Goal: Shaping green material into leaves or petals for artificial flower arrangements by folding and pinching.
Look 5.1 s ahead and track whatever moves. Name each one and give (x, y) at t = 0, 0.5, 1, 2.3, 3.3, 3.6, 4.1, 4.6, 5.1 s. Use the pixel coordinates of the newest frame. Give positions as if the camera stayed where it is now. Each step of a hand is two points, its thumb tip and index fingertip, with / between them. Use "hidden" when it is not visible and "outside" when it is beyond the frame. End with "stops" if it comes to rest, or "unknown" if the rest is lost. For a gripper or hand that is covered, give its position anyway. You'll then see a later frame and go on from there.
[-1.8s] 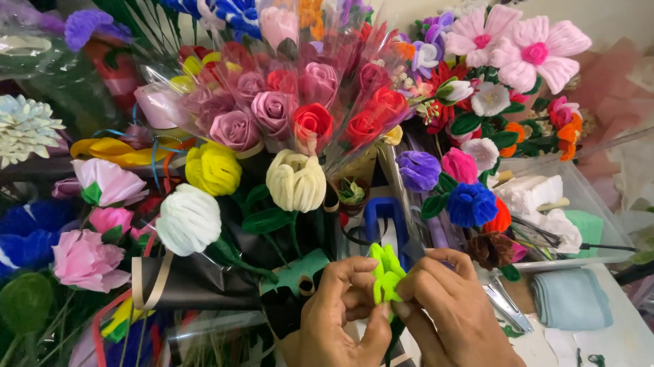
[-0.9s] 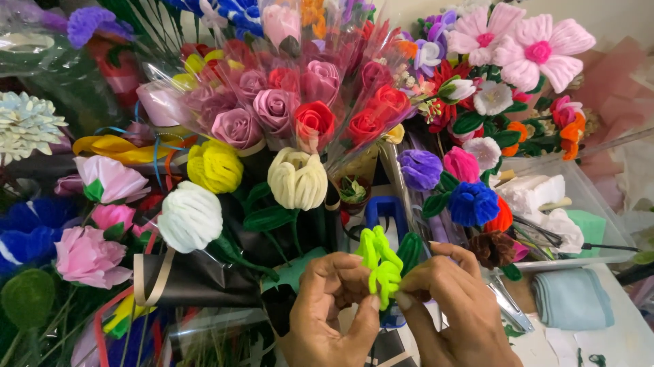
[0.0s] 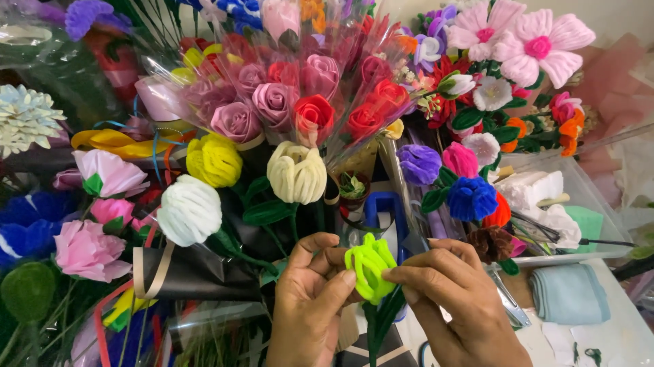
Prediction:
lime green pipe-cleaner tulip: (372, 273) (372, 277) (380, 280) (392, 284) (402, 291) (398, 298) (373, 248) (369, 245) (395, 276)
left hand: (350, 272)/(337, 240) (355, 283)/(337, 252) (364, 286)/(352, 259) (375, 282)/(374, 254) (389, 289)/(390, 301) (385, 284)/(386, 296) (333, 260)/(347, 252) (368, 276)/(351, 250) (406, 310)/(400, 288)
right hand: (408, 282)/(385, 277) (415, 281)/(398, 275) (400, 298)/(388, 264) (401, 289)/(414, 293) (420, 280)/(405, 266) (421, 286)/(396, 263) (413, 319)/(379, 262) (375, 305)/(373, 284) (401, 334)/(399, 320)

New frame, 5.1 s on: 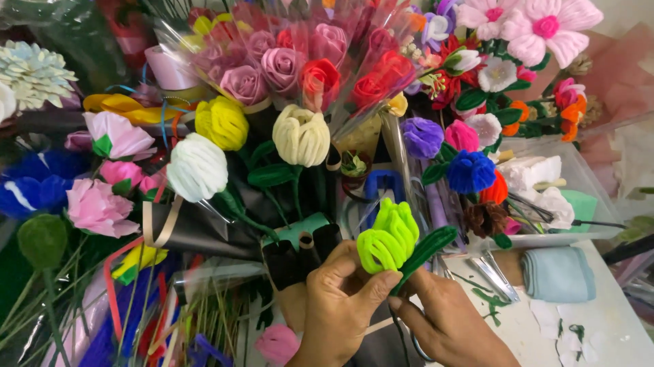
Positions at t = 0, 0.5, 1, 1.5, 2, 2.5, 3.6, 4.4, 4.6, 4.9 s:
lime green pipe-cleaner tulip: (389, 244) (373, 289) (371, 298) (390, 321) outside outside outside outside outside outside
left hand: (397, 272)/(393, 253) (374, 313)/(377, 311) (377, 331)/(373, 313) (386, 353)/(388, 335) outside outside outside outside outside outside
right hand: (392, 299)/(391, 287) (380, 345)/(385, 338) (377, 346)/(379, 331) (450, 323)/(438, 304) outside outside outside outside outside outside

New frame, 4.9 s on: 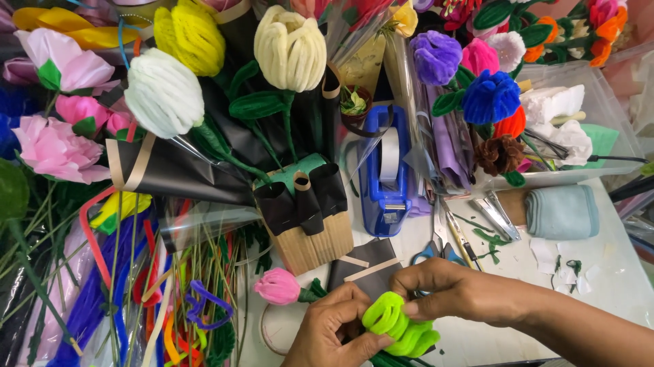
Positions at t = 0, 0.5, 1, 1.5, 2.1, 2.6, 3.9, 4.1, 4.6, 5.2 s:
lime green pipe-cleaner tulip: (401, 327) (402, 326) (404, 327) (402, 326) (397, 311) (405, 318) (395, 320) (398, 324) (405, 321) (395, 317)
left hand: (393, 335)/(385, 328) (393, 334)/(380, 325) (382, 322)/(381, 325) (386, 325)/(385, 320) (376, 310)/(377, 306) (377, 310)/(384, 311) (361, 301)/(366, 308) (366, 304)/(373, 300) (375, 322)/(381, 282) (367, 319)/(374, 279)
right hand: (405, 311)/(400, 321) (396, 294)/(384, 306) (390, 308)/(378, 311) (414, 319)/(375, 315) (399, 305)/(377, 297) (403, 312)/(384, 298) (394, 281)/(386, 293) (390, 289)/(407, 302) (404, 295)/(408, 307) (404, 290)/(391, 263)

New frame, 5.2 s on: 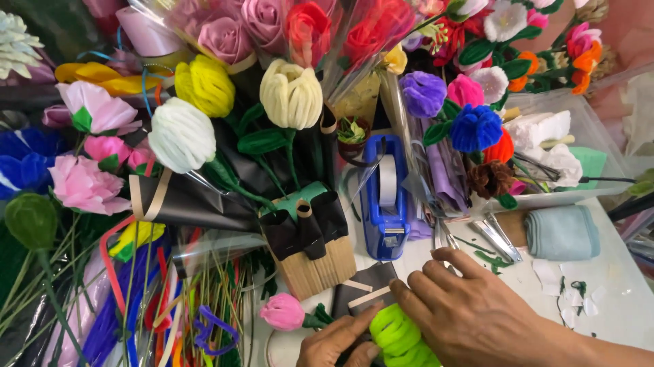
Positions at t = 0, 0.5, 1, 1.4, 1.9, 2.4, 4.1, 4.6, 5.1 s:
lime green pipe-cleaner tulip: (401, 339) (397, 337) (387, 315) (378, 305) (367, 296) (398, 277) (334, 294) (357, 285) (355, 286)
pink pipe-cleaner tulip: (283, 312) (283, 312) (283, 312) (283, 312) (283, 312) (283, 312) (519, 26) (488, 31) (488, 31)
left hand: (373, 342)/(379, 301) (384, 346)/(380, 301) (383, 336)/(372, 289) (357, 315)/(349, 274) (350, 316)/(340, 271) (345, 310)/(334, 276) (363, 315)/(351, 323) (376, 321)/(379, 310) (372, 319)/(378, 312)
right hand: (408, 312)/(394, 285) (415, 312)/(431, 326) (388, 303)/(415, 301) (415, 301)/(400, 256) (394, 302)/(394, 250) (412, 283)/(410, 247) (525, 115)/(537, 114) (515, 162)/(518, 133) unknown

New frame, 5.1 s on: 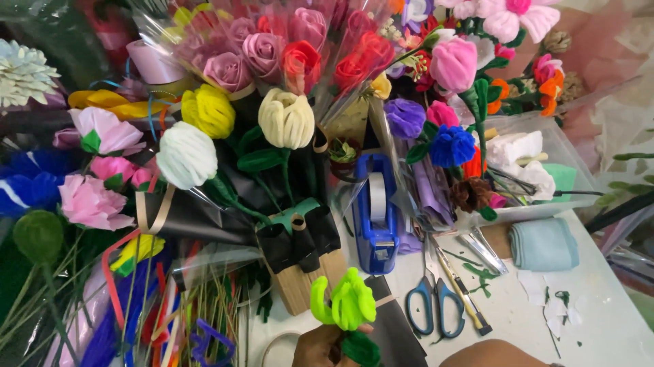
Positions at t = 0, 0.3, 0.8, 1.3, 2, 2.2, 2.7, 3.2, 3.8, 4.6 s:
lime green pipe-cleaner tulip: (344, 304) (344, 299) (354, 299) (352, 311) (348, 310) (341, 310) (350, 317) (340, 305) (360, 304) (351, 289)
left hand: (362, 337)/(368, 329) (365, 335)/(367, 324) (370, 344)/(367, 317) (355, 313)/(345, 295) (350, 324)/(339, 318) (346, 321)/(336, 315) (349, 329)/(342, 325) (342, 313)/(333, 304) (357, 349)/(358, 334) (366, 321)/(373, 325)

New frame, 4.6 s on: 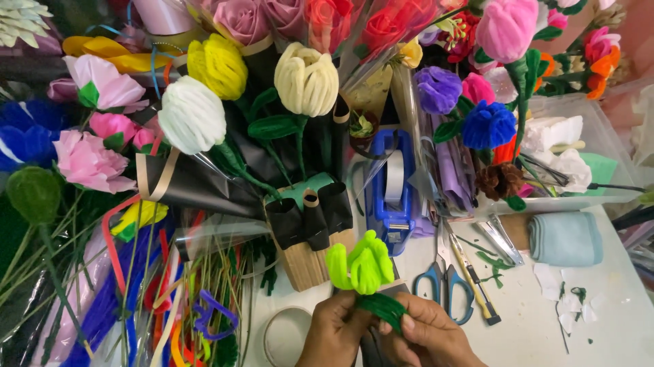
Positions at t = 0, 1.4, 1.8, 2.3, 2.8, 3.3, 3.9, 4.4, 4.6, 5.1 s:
lime green pipe-cleaner tulip: (362, 269) (356, 277) (370, 287) (368, 305) (367, 307) (367, 309) (365, 313) (366, 305) (368, 307) (369, 319)
left hand: (374, 302)/(382, 307) (369, 316)/(375, 301) (374, 342)/(354, 276) (372, 318)/(366, 313) (367, 310)/(366, 311) (365, 310)/(365, 315) (366, 313)/(366, 320) (376, 312)/(368, 310) (376, 314)/(370, 317) (382, 326)/(374, 332)
right hand: (401, 316)/(384, 328) (394, 298)/(383, 278) (387, 310)/(403, 318) (392, 324)/(384, 323) (395, 326)/(395, 329) (389, 328)/(391, 333) (388, 328)/(388, 331) (387, 323)/(393, 327) (387, 317)/(392, 320) (387, 326)/(394, 329)

